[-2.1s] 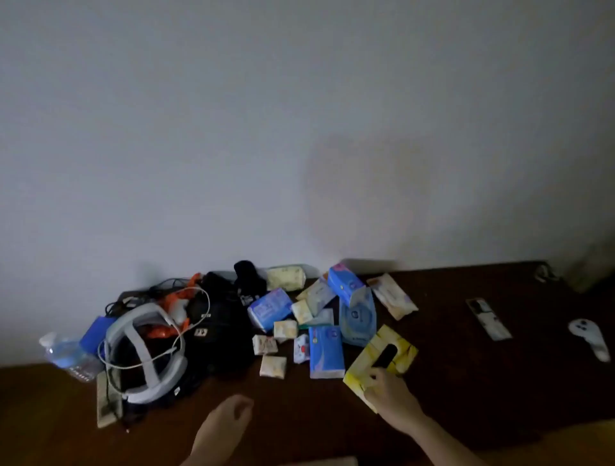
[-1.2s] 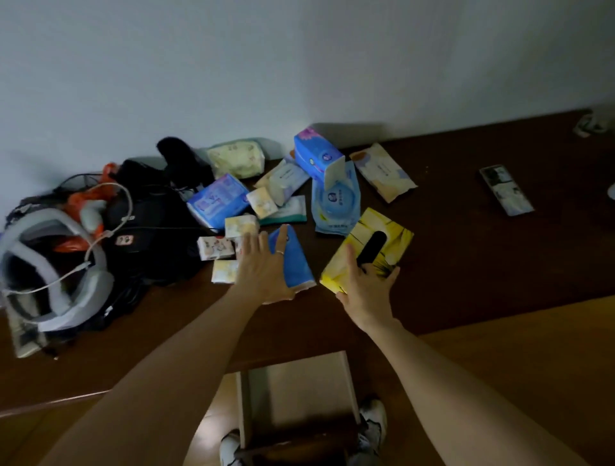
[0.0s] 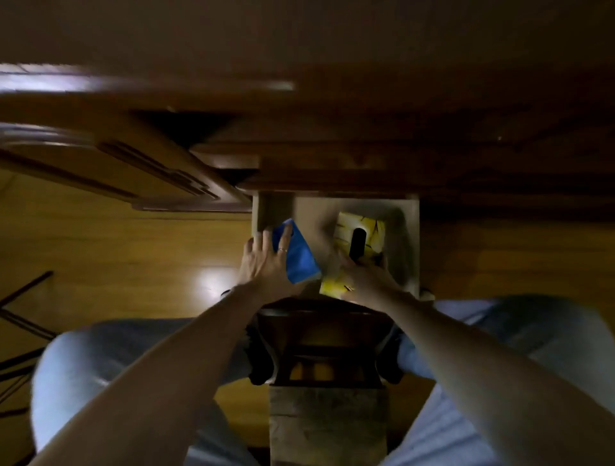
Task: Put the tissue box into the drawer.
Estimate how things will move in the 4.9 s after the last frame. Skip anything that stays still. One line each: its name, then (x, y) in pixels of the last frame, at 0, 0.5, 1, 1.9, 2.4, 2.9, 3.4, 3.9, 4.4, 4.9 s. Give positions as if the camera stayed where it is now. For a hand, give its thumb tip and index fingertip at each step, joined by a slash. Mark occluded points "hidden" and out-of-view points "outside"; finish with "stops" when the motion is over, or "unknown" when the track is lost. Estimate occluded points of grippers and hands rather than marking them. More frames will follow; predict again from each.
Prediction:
yellow tissue box: (354, 252) (330, 254) (329, 254) (282, 264) stops
blue tissue pack: (296, 253) (288, 260) (250, 257) (229, 255) (248, 255) (341, 251) (333, 246) (309, 204) (279, 200) (281, 201)
left hand: (310, 280)/(286, 222) (308, 284)/(270, 236) (274, 266)/(223, 242) (236, 255)/(211, 249) (274, 265)/(224, 236) (301, 269)/(283, 235) (293, 279)/(289, 252) (267, 274)/(262, 247) (269, 276)/(265, 251) (271, 278)/(266, 253)
right hand: (339, 295)/(337, 245) (320, 291)/(317, 269) (327, 266)/(362, 236) (282, 263)/(300, 250) (304, 237)/(308, 237) (341, 246)/(344, 249) (339, 236)/(344, 237) (315, 199)/(327, 198) (289, 191)/(303, 185) (281, 203)/(298, 188)

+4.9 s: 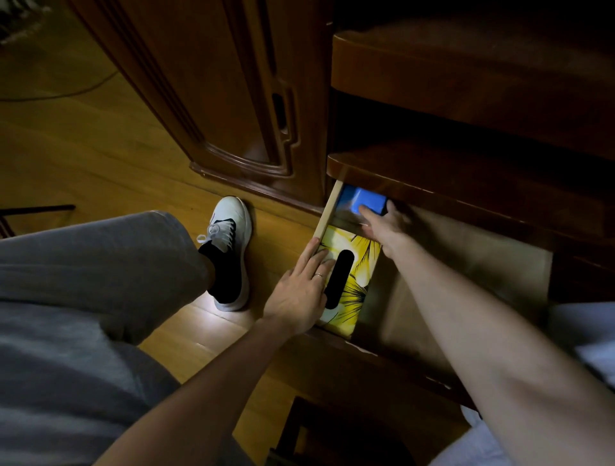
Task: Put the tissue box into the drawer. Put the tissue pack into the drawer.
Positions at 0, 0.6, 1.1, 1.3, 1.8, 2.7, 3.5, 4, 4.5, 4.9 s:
blue tissue pack with pink corner: hidden hidden hidden hidden hidden hidden hidden hidden (420, 256) (404, 223)
right hand: (360, 208)/(382, 201) (366, 209)/(388, 211) (380, 208)/(401, 201) (374, 244)/(396, 216) outside unknown

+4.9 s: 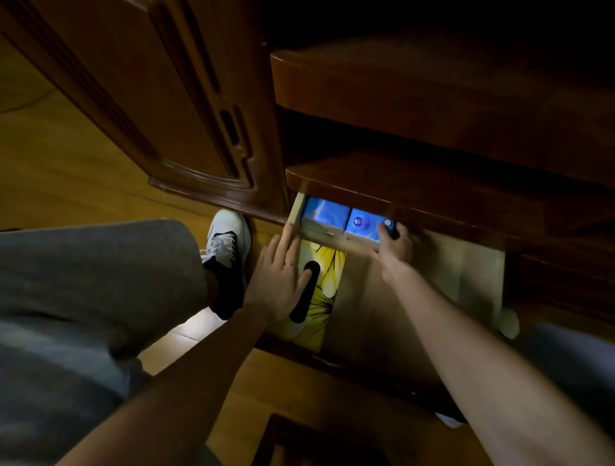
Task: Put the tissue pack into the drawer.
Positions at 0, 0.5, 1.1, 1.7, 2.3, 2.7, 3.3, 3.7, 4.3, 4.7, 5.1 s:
small yellow pocket tissue pack: outside outside outside outside outside outside hidden hidden (329, 170) (286, 227) (289, 236)
small yellow pocket tissue pack: outside outside outside outside outside outside hidden hidden hidden (367, 230) (351, 243)
white, blue and red pocket tissue pack: outside outside outside outside outside outside outside hidden hidden (395, 271) (372, 281)
left hand: (309, 266)/(293, 235) (314, 273)/(294, 240) (317, 282)/(297, 239) outside outside outside unknown
right hand: (380, 227)/(392, 225) (372, 226)/(397, 226) (366, 252)/(383, 232) outside outside outside unknown

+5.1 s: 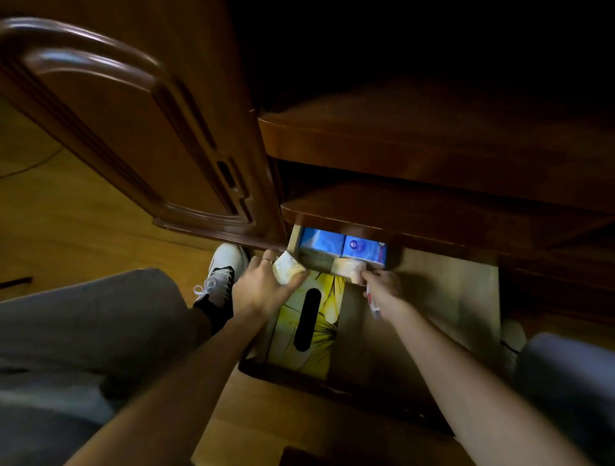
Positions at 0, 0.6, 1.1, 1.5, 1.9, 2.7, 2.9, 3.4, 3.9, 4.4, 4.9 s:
small yellow pocket tissue pack: (288, 268) (290, 267) (289, 269) (310, 272) (306, 288) (306, 286) (305, 287) (307, 285) (308, 285) (336, 282) (308, 261)
small yellow pocket tissue pack: (349, 269) (327, 264) (314, 261) (314, 262) (315, 263) (315, 263) (315, 263) (315, 263) (315, 263) hidden hidden
white and red pocket tissue pack: hidden hidden hidden hidden hidden (293, 265) (291, 266) (291, 264) (292, 263) (292, 281) (274, 277)
white, blue and red pocket tissue pack: (373, 304) (358, 301) (356, 293) (378, 297) (367, 274) (344, 268) (354, 274) (349, 273) (344, 271) hidden hidden
left hand: (305, 271)/(277, 260) (306, 272)/(276, 262) (306, 274)/(277, 263) (324, 281)/(301, 251) (317, 298)/(293, 261) (317, 295)/(295, 263) (315, 297)/(294, 265) (316, 295)/(294, 263) (318, 297)/(295, 260) (317, 304)/(292, 271) (282, 284)/(269, 270)
right hand: (362, 264)/(360, 277) (338, 265)/(344, 267) (332, 263)/(334, 273) (383, 278)/(378, 288) (361, 281)/(378, 282) (347, 271)/(352, 274) (356, 274)/(362, 286) (346, 275)/(357, 280) (353, 271)/(358, 271) (347, 268)/(347, 270) (317, 253)/(331, 253)

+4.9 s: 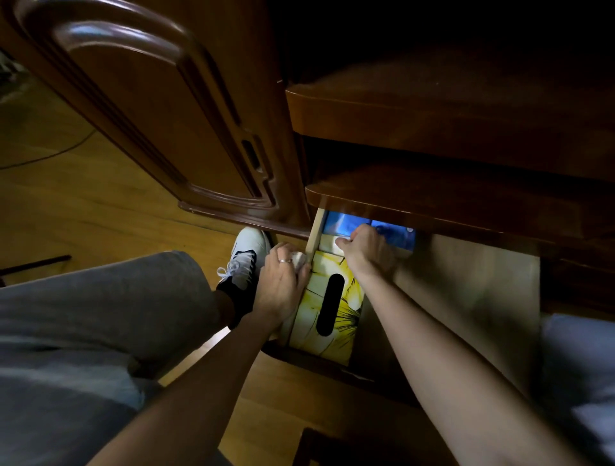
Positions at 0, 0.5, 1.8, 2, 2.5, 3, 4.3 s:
small yellow pocket tissue pack: (332, 244) (336, 245) (352, 256) (352, 256) hidden hidden hidden
white and red pocket tissue pack: (297, 259) (304, 254) (366, 253) (382, 264) hidden hidden hidden
small yellow pocket tissue pack: hidden hidden hidden outside outside outside (389, 254)
small yellow pocket tissue pack: hidden hidden hidden outside outside outside (348, 248)
left hand: (306, 267)/(292, 252) (315, 261)/(303, 241) (335, 280)/(321, 243) (348, 242)/(334, 196) unknown
right hand: (341, 237)/(355, 237) (346, 245)/(351, 250) (378, 254)/(377, 255) (409, 237)/(408, 239) unknown

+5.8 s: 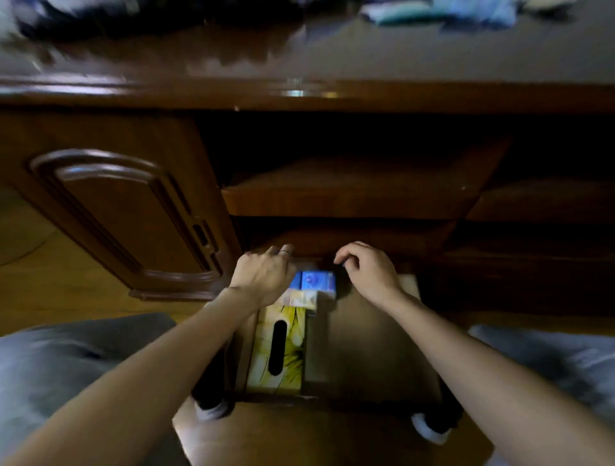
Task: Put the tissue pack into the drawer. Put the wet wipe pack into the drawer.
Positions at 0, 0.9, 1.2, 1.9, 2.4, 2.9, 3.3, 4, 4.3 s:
light blue wet wipe pack: (476, 11) (476, 11) (476, 11) outside (391, 79) (356, 290) (351, 348) (338, 350) (343, 356)
blue and purple soft pack: outside outside outside outside (283, 87) (288, 296) (262, 314) (284, 326) (311, 327)
left hand: (289, 259)/(288, 241) outside (319, 4)/outside outside (332, 119)/(323, 103) (308, 322)/(298, 302) (271, 327)/(264, 318) (289, 340)/(279, 331) (309, 337)/(303, 327)
right hand: (351, 258)/(337, 261) (433, 11)/outside outside outside (419, 102)/(390, 130) (377, 281)/(391, 267) (356, 332)/(357, 327) (339, 343)/(350, 315) (311, 328)/(314, 327)

